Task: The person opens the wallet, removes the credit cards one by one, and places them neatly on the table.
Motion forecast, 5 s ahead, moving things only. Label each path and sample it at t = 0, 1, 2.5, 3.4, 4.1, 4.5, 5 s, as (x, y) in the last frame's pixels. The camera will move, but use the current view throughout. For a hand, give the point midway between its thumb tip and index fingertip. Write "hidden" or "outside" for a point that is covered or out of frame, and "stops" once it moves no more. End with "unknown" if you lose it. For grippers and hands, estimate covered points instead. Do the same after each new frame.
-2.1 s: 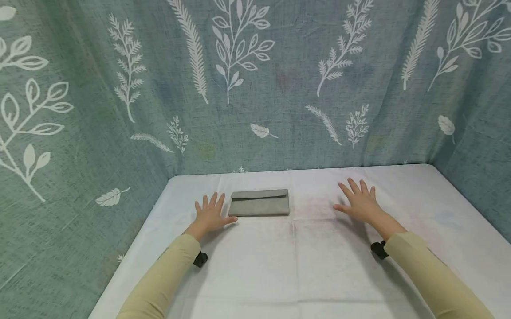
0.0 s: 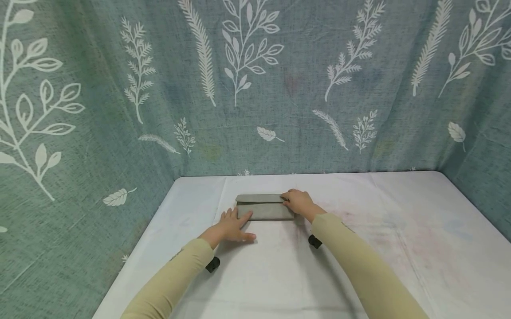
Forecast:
gray trifold wallet: (264, 207) (270, 216) stops
right hand: (272, 200) (278, 208) (256, 210) (258, 208) (264, 206) (275, 199) (284, 194)

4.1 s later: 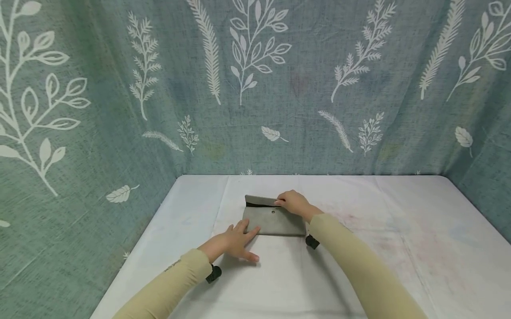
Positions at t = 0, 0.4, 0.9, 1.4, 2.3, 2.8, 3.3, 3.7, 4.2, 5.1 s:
right hand: (268, 206) (278, 200) (287, 195) (292, 195) (293, 200) stops

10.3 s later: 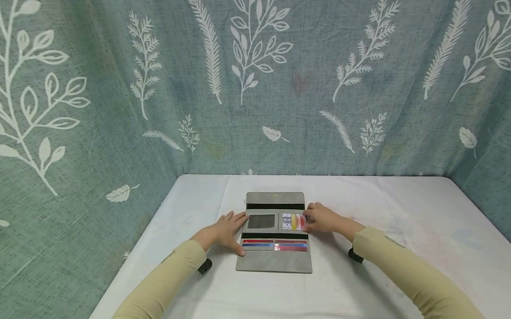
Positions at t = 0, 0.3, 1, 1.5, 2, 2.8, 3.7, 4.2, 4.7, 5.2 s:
white card with red circle: (302, 222) (303, 222) (303, 222) (304, 222) (308, 222) (311, 223) (311, 222) (313, 222) (316, 220) (328, 216)
right hand: (293, 222) (293, 223) (293, 222) (300, 223) (307, 223) (308, 224) (308, 221) (311, 219) (317, 216) (329, 213)

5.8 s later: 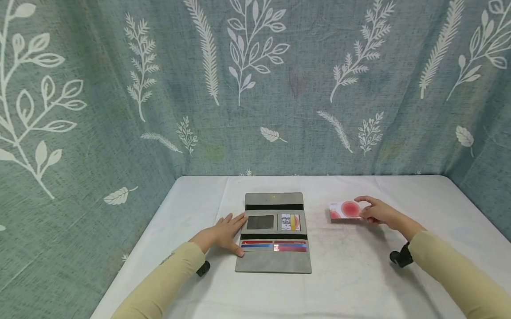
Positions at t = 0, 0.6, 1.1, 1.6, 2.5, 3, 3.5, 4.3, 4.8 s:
white card with red circle: (345, 210) (341, 202) (337, 195) (334, 197) stops
right hand: (346, 207) (343, 199) (339, 192) (337, 193) (333, 195) stops

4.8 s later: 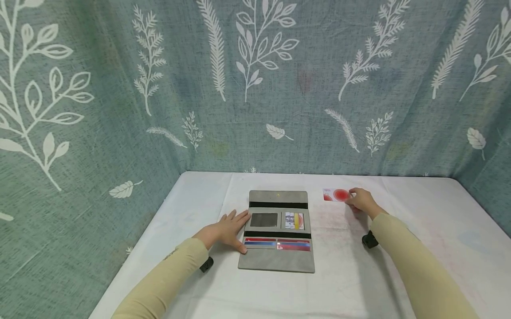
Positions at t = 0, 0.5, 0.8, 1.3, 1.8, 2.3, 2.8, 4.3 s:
right hand: (338, 197) (333, 199) (328, 201) (314, 208) (302, 214) (294, 216) (290, 216) (301, 216)

